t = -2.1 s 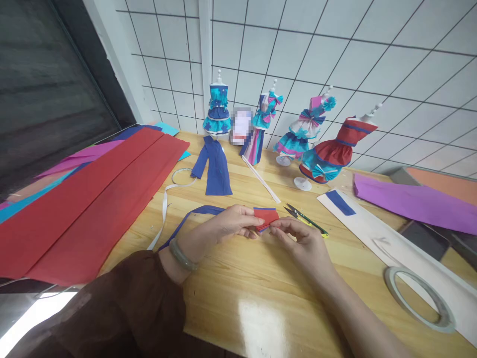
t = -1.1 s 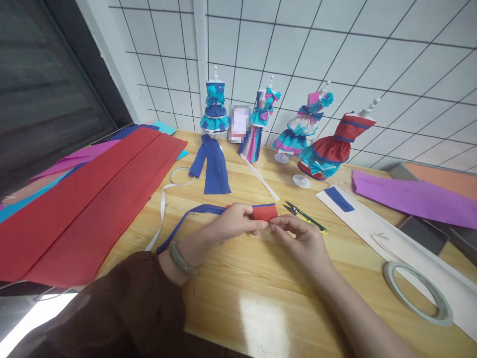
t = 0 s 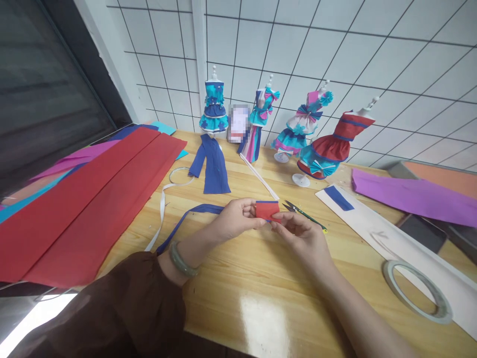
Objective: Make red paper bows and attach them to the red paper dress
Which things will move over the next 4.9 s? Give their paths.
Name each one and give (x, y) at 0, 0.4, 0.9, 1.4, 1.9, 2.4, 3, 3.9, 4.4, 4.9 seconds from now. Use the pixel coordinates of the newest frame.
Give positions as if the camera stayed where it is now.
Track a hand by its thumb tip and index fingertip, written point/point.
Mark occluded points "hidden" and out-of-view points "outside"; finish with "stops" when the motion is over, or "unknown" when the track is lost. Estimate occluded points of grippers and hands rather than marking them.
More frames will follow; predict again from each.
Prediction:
left hand: (271, 225)/(272, 208) (272, 222)/(261, 188) (274, 223)/(273, 217) (268, 217)/(271, 210) (269, 221)/(275, 207) (268, 223)/(274, 208) (268, 224)/(276, 204) (266, 216)/(271, 218) stops

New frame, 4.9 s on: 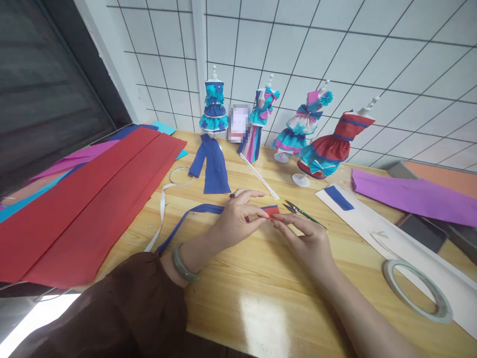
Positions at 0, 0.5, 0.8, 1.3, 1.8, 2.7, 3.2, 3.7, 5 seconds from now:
left hand: (264, 217)/(271, 219) (268, 217)/(270, 207) (275, 224)/(278, 206) (270, 218)/(271, 215) (270, 218)/(271, 214) (268, 218)/(273, 212) (268, 217)/(269, 216) stops

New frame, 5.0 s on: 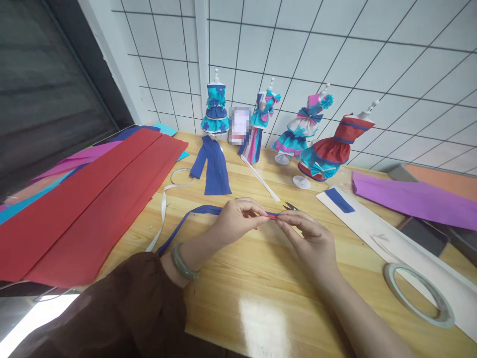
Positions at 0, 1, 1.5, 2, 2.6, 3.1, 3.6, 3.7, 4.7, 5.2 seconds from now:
left hand: (270, 219)/(268, 219) (270, 220)/(268, 218) (268, 214)/(265, 205) (269, 221)/(273, 220) (266, 218)/(269, 211) (269, 220)/(270, 215) (271, 219)/(271, 217) (273, 221)/(270, 218) stops
right hand: (281, 223)/(276, 222) (282, 224)/(277, 222) (284, 223)/(281, 222) (282, 233)/(270, 226) (277, 228)/(279, 206) (276, 222)/(271, 219) (277, 221)/(274, 221) stops

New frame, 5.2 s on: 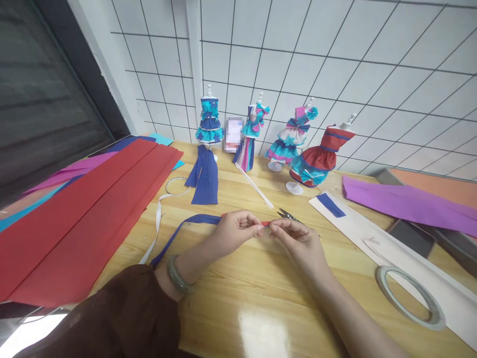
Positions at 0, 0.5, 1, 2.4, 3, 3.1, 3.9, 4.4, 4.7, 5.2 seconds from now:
left hand: (264, 229)/(262, 229) (264, 224)/(261, 221) (261, 227)/(263, 227) (259, 228)/(266, 229) (259, 230)/(263, 229) (262, 230)/(263, 228) (255, 215)/(254, 214) (258, 228)/(264, 230) stops
right hand: (272, 227)/(269, 228) (276, 225)/(274, 217) (270, 235)/(265, 216) (272, 234)/(264, 228) (271, 234)/(263, 233) (271, 234)/(264, 232) (272, 233)/(265, 230) (269, 234)/(264, 227) (271, 234)/(264, 227) (271, 234)/(262, 232)

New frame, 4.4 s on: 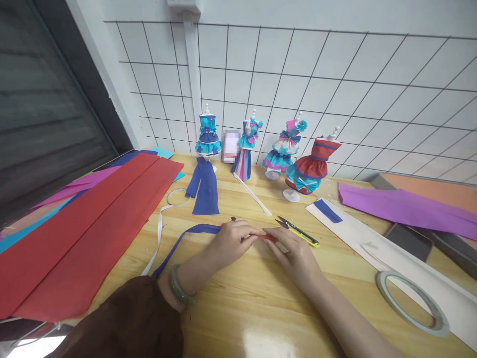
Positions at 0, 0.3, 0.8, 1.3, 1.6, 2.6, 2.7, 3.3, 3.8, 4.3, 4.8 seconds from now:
small red paper piece with blue trim: (263, 236) (262, 236) (260, 236) (260, 229) (234, 203) (243, 209) (243, 208) (245, 209) (246, 211) stops
roll of white tape: (412, 303) (412, 303) (412, 303) (412, 303) (412, 303) (412, 303) (412, 303) (408, 298) (377, 282) (271, 268) (265, 256)
left hand: (256, 235)/(263, 237) (256, 236)/(263, 238) (258, 238)/(262, 240) (256, 231)/(260, 235) (236, 205)/(235, 207) (243, 212)/(241, 214) (243, 212)/(241, 213) (245, 213)/(243, 215) (248, 216)/(246, 217) stops
right hand: (268, 241)/(262, 234) (269, 241)/(262, 235) (269, 242)/(260, 239) (274, 236)/(267, 228) (295, 231)/(288, 228) (272, 242)/(273, 247) (290, 248)/(288, 250) (410, 280)/(402, 276) (390, 272)/(385, 263) (270, 246)/(265, 246) (280, 245)/(267, 228)

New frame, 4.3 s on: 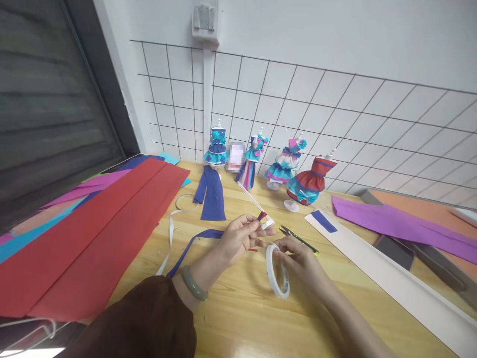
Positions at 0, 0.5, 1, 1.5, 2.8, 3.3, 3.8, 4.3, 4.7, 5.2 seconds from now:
small red paper piece with blue trim: (261, 217) (260, 217) (276, 229) (273, 230) (275, 245) (269, 235) (275, 241) (274, 243) (274, 238) (272, 234)
roll of white tape: (278, 271) (275, 258) (287, 266) (288, 280) (284, 292) (283, 287) stops
left hand: (260, 222)/(260, 223) (260, 222)/(259, 224) (273, 236)/(273, 236) (271, 235)/(273, 237) (278, 249)/(274, 251) (272, 238)/(267, 242) (277, 244)/(274, 247) (276, 245)/(272, 247) (274, 242)/(272, 244) (270, 239)/(268, 241)
right hand: (276, 250)/(271, 251) (286, 249)/(275, 234) (281, 244)/(277, 239) (278, 257)/(270, 254) (272, 269)/(272, 275) (278, 261)/(278, 264) (276, 254)/(274, 257) (279, 251)/(274, 257) (283, 250)/(273, 253) (276, 258)/(273, 263)

